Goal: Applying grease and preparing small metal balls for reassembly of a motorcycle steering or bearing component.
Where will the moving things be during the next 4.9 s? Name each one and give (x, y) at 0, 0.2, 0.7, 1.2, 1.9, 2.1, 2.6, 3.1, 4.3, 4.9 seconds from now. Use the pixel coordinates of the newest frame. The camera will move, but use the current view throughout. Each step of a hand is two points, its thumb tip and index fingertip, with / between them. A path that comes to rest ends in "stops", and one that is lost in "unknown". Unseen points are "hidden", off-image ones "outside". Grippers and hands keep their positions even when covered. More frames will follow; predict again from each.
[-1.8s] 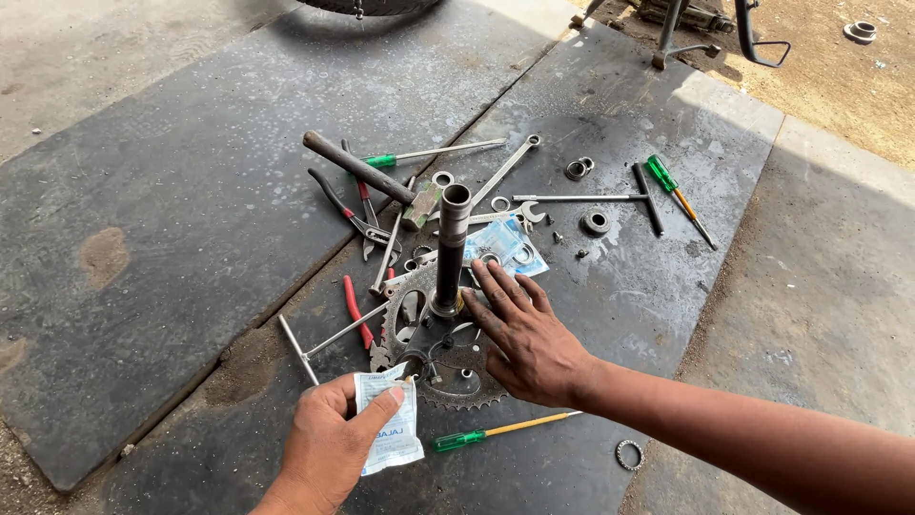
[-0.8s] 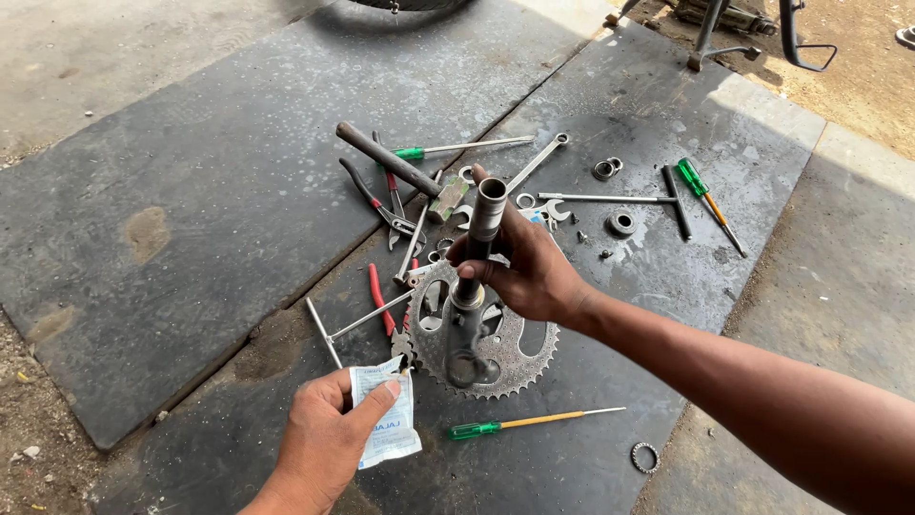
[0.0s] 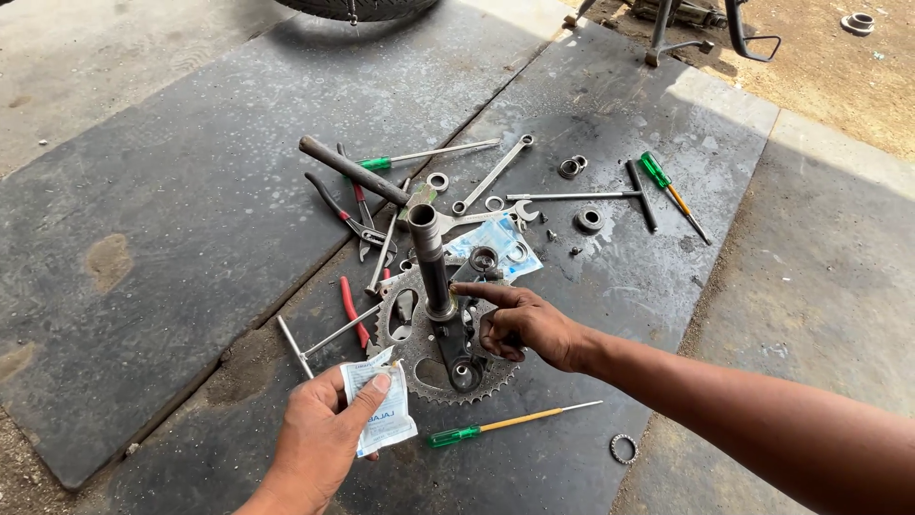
white and blue grease sachet: (379, 405) (377, 405) (379, 406) (376, 405) (384, 402) (382, 402) (396, 393) (421, 403) stops
left hand: (388, 372)/(393, 383) (384, 375)/(389, 385) (385, 377)/(387, 388) (384, 377)/(387, 389) (390, 374)/(394, 383) (390, 373)/(395, 384) (414, 385)/(412, 372) (435, 400)/(435, 387) (430, 377)/(433, 381) (428, 374)/(434, 392)
right hand: (503, 333)/(459, 288) (500, 336)/(458, 287) (501, 315)/(458, 269) (504, 325)/(446, 286) (500, 356)/(452, 302) (506, 359)/(450, 318) (479, 321)/(470, 287) (443, 384)/(431, 321) (444, 376)/(440, 370) (447, 376)/(437, 371)

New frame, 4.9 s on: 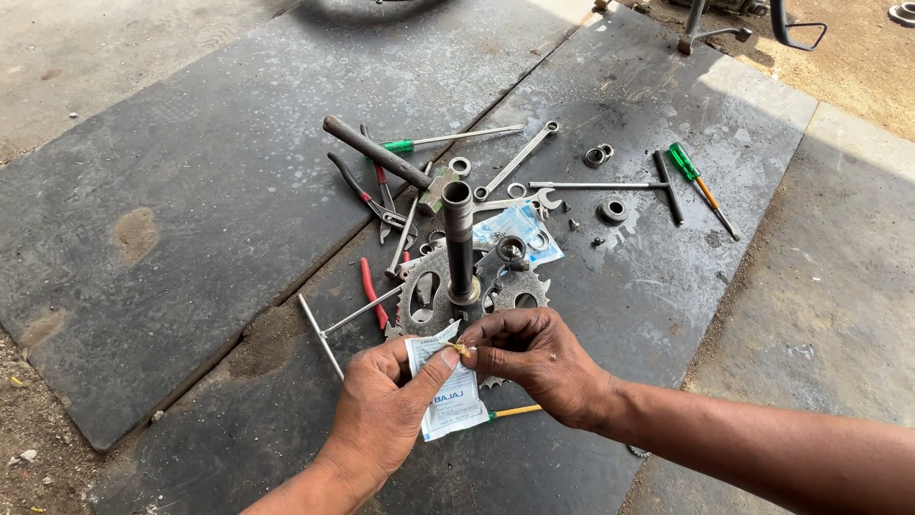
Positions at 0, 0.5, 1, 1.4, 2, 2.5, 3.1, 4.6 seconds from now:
white and blue grease sachet: (446, 385) (412, 384) (412, 384) (411, 385) (409, 387) (394, 395) stops
steering stem with black triple clamp: (462, 272) (462, 272) (462, 272) (462, 272) (462, 272) (445, 268) (463, 281) (467, 292)
left hand: (452, 355)/(456, 373) (419, 349)/(424, 366) (421, 349)/(423, 369) (419, 351)/(422, 373) (419, 351)/(421, 372) (405, 358)/(408, 379) stops
right hand: (470, 357)/(460, 352) (532, 333)/(486, 287) (523, 346)/(474, 282) (528, 342)/(482, 279) (524, 336)/(471, 294) (437, 276)/(465, 176) (448, 311)/(424, 211) (527, 318)/(481, 269)

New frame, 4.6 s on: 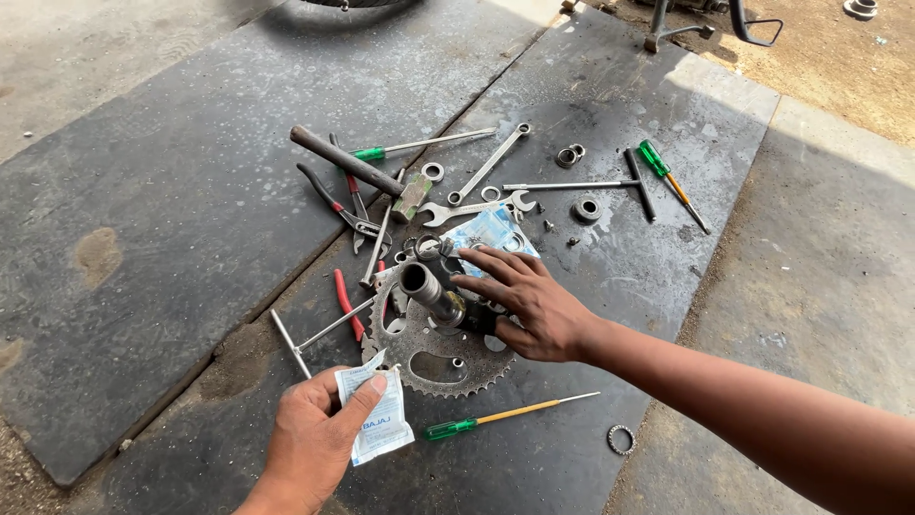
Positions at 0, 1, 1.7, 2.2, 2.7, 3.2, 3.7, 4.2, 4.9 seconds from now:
white and blue grease sachet: (376, 411) (382, 414) (368, 422) (369, 419) (365, 417) (365, 422) (355, 412) (355, 412) (360, 403)
steering stem with black triple clamp: (442, 302) (439, 304) (431, 315) stops
left hand: (382, 377)/(385, 388) (390, 380)/(393, 396) (377, 387)/(380, 407) (378, 388)/(383, 402) (374, 385)/(373, 397) (372, 390)/(376, 397) (360, 386)/(368, 392) (366, 381)/(368, 395) (366, 380)/(373, 383)
right hand: (503, 325)/(455, 278) (433, 339)/(437, 218) (427, 343)/(409, 306) (499, 335)/(441, 293) (487, 354)/(431, 304) (495, 359)/(465, 329) (451, 375)/(416, 325) (469, 398)/(422, 342) (470, 389)/(423, 352)

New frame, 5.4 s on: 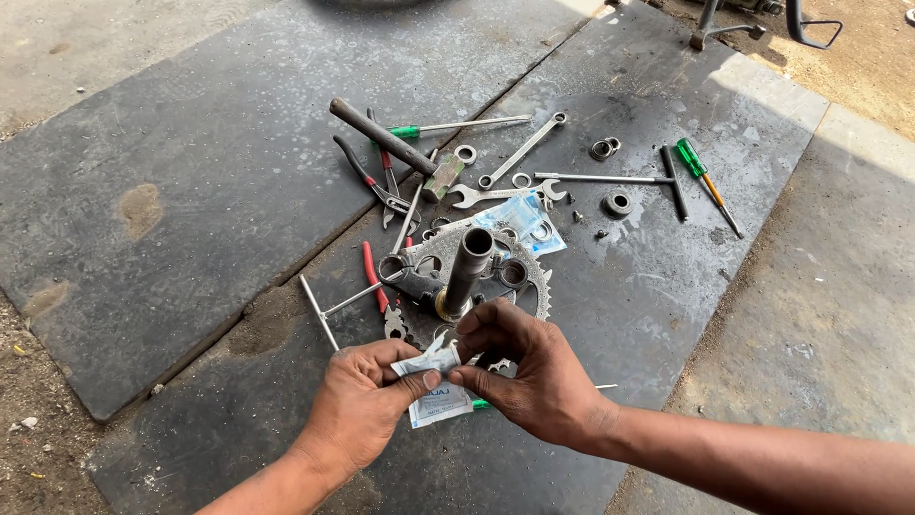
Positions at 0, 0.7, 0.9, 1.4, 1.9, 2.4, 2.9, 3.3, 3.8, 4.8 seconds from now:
white and blue grease sachet: (435, 386) (455, 386) (462, 383) (465, 384) (468, 388) (426, 391) (414, 393) (411, 393) (419, 382) (413, 373)
left hand: (436, 377)/(439, 373) (431, 354)/(448, 370) (448, 368)/(454, 370) (455, 366)/(457, 365) (461, 358)/(466, 363) (419, 362)/(424, 373) (409, 360)/(410, 375) (409, 361)/(411, 377) (409, 354)/(414, 366) (401, 350)/(409, 356)
right hand: (453, 380)/(461, 337) (464, 370)/(471, 335) (470, 364)/(475, 327) (470, 362)/(461, 356) (477, 359)/(460, 352) (526, 330)/(494, 311) (514, 307)/(463, 278) (504, 322)/(453, 280) (514, 350)/(464, 285) (494, 392)/(466, 303)

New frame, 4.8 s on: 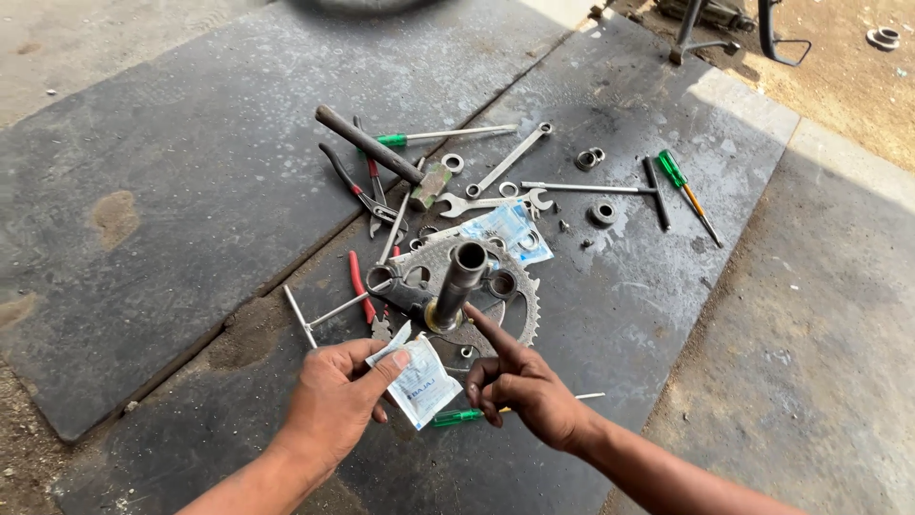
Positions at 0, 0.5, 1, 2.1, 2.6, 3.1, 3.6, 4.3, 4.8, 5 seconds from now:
white and blue grease sachet: (416, 378) (401, 375) (374, 372) (410, 407) (406, 418) (408, 417) (399, 416) (412, 363) (460, 330) (462, 331)
steering stem with black triple clamp: (450, 300) (450, 300) (456, 289) (477, 283) (475, 283) (478, 281) (479, 285) (481, 287) (463, 252) (463, 249)
left hand: (405, 355)/(412, 361) (391, 348)/(398, 358) (364, 350)/(368, 354) (404, 380)/(401, 389) (404, 397)/(394, 407) (408, 391)/(392, 401) (401, 394)/(390, 401) (403, 345)/(406, 338) (444, 313)/(447, 308) (450, 314)/(448, 305)
right hand: (499, 397)/(469, 307) (484, 368)/(477, 294) (443, 311)/(474, 211) (509, 311)/(495, 208) (517, 358)/(494, 286) (498, 356)/(484, 277) (498, 349)/(477, 279) (482, 317)/(496, 205) (459, 263)/(463, 159) (470, 268)/(471, 186)

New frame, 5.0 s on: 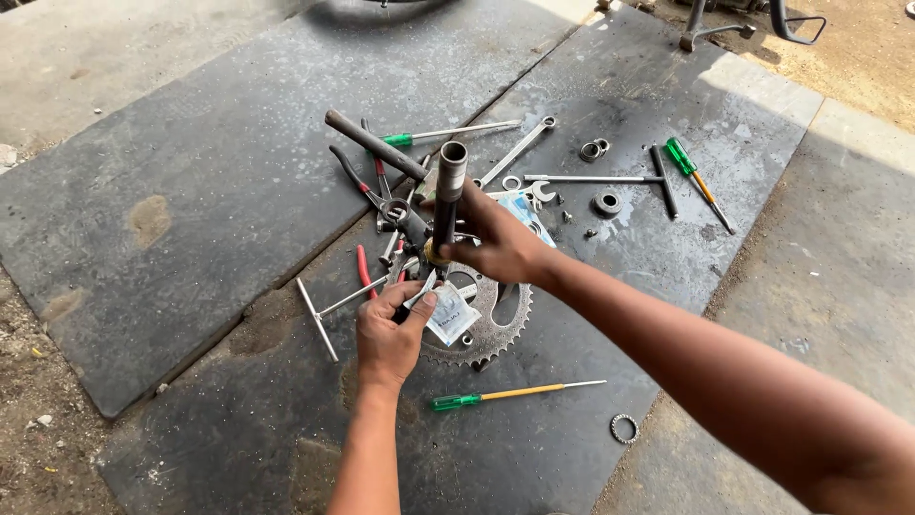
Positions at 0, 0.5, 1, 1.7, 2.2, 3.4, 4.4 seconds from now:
right hand: (446, 250)/(442, 173) (483, 289)/(450, 229) (478, 274)/(446, 228) (482, 277)/(466, 231) (451, 304)/(453, 256) (451, 294)/(448, 293) (506, 271)/(473, 246)

